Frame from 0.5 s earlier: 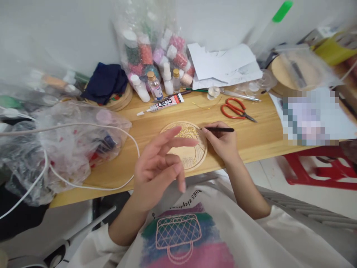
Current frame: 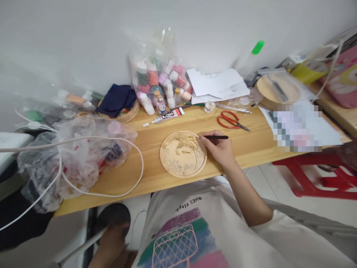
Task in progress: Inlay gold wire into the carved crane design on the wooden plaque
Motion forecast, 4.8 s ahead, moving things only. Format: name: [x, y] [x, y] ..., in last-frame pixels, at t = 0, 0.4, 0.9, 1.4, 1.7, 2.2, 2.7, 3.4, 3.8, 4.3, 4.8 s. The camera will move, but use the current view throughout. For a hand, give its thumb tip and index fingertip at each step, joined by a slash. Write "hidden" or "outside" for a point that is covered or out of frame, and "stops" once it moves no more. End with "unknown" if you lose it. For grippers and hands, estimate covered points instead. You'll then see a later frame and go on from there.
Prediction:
black tweezers: [215, 137] [216, 137] [216, 138] [217, 136] [218, 135] [217, 135] [218, 135] [218, 135] [217, 117] [195, 124] [199, 120]
right hand: [202, 137]/[201, 137] [202, 136]/[202, 137] [202, 137]/[202, 137] [203, 137]/[204, 135] [203, 137]/[204, 134] [203, 136]/[204, 134] [203, 135]/[204, 134] [203, 135]/[204, 134] [202, 121]/[204, 121] [185, 128]/[184, 126] [188, 125]/[186, 119]

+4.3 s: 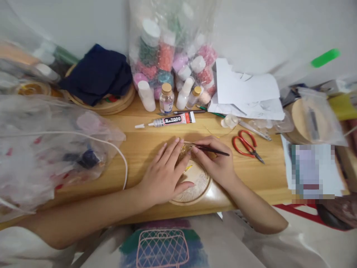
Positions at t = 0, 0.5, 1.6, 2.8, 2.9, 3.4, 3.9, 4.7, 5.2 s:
black tweezers: [209, 149] [215, 144] [215, 147] [207, 149] stops
left hand: [193, 182]/[190, 152] [194, 178]/[188, 148] [194, 177]/[187, 148] [194, 177]/[188, 149] [194, 177]/[188, 149] [194, 174]/[188, 149] stops
right hand: [194, 148]/[194, 146] [197, 143]/[198, 135] [197, 147]/[197, 142] [192, 149]/[190, 146] stops

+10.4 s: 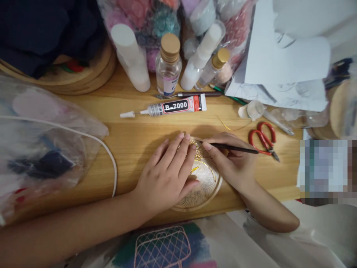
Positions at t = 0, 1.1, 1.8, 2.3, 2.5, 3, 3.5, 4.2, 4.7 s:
black tweezers: [229, 147] [235, 156] [230, 155] [239, 153] [229, 153] [230, 149] [232, 147] [245, 141] [251, 164]
round wooden crane plaque: [191, 173] [191, 175] [191, 174] [191, 174] [192, 174] [192, 175] [192, 175] [192, 176] [196, 188]
left hand: [200, 178]/[195, 146] [198, 176]/[195, 148] [198, 176]/[194, 149] [197, 176]/[195, 148] [198, 177]/[194, 149] [197, 176]/[194, 149] [196, 176]/[195, 149] [197, 174]/[196, 148] [206, 177]/[204, 170]
right hand: [204, 144]/[203, 143] [210, 147]/[203, 142] [205, 149]/[200, 144] [212, 146]/[205, 141] [205, 149]/[204, 141] [208, 146]/[208, 145] [209, 146]/[211, 143] [230, 135]/[227, 134] [231, 167]/[226, 161]

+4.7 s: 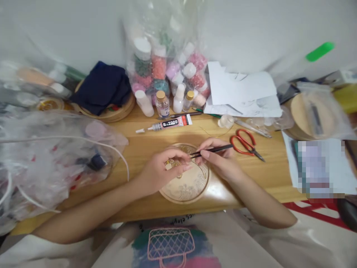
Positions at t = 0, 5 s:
left hand: [189, 165]/[189, 162] [118, 225]/[121, 216]

